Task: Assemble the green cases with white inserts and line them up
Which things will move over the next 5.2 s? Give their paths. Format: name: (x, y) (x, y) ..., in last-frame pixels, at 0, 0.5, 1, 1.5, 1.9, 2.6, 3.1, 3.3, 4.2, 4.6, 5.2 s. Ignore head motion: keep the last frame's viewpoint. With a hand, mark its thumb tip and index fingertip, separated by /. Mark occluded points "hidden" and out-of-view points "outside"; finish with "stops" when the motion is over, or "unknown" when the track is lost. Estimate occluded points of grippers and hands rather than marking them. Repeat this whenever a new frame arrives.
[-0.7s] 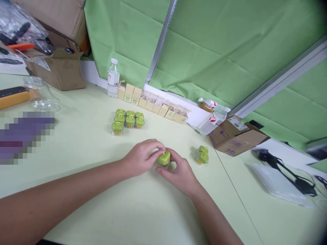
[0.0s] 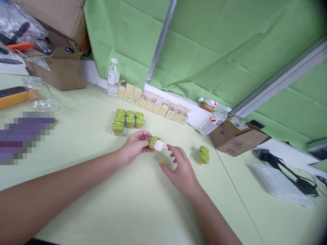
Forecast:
green case lid: (153, 142) (154, 142) (159, 152) (162, 155) (160, 157) (154, 169) (155, 167) (152, 168) (153, 155) (148, 144) (150, 145)
white insert: (159, 146) (160, 146) (163, 156) (165, 161) (165, 161) (159, 171) (161, 169) (157, 168) (171, 157) stops
clear plastic case base: (163, 160) (161, 152) (161, 146) stops
left hand: (154, 141)/(152, 138) (153, 141)/(152, 138) (158, 148)/(158, 146) (162, 161)/(170, 151) (163, 163)/(165, 156) (152, 174)/(166, 166) (154, 168)/(166, 164) (154, 160)/(166, 158) (161, 153)/(160, 155) (154, 136)/(155, 144) (156, 139)/(155, 144)
right hand: (163, 162)/(167, 146) (165, 162)/(169, 145) (161, 162)/(163, 152) (166, 163)/(163, 148) (164, 165)/(162, 151) (161, 174)/(152, 169) (160, 175)/(154, 172) (158, 174)/(152, 165) (168, 158)/(171, 154) (168, 163)/(169, 156) (169, 158)/(168, 156)

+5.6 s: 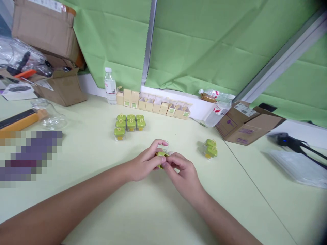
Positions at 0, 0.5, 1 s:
green case lid: (161, 159) (166, 161) (166, 164)
left hand: (164, 156)/(168, 148) (171, 166)/(175, 149) (167, 178)/(180, 155)
right hand: (164, 162)/(159, 166) (166, 166)/(170, 169) (169, 167)/(169, 167)

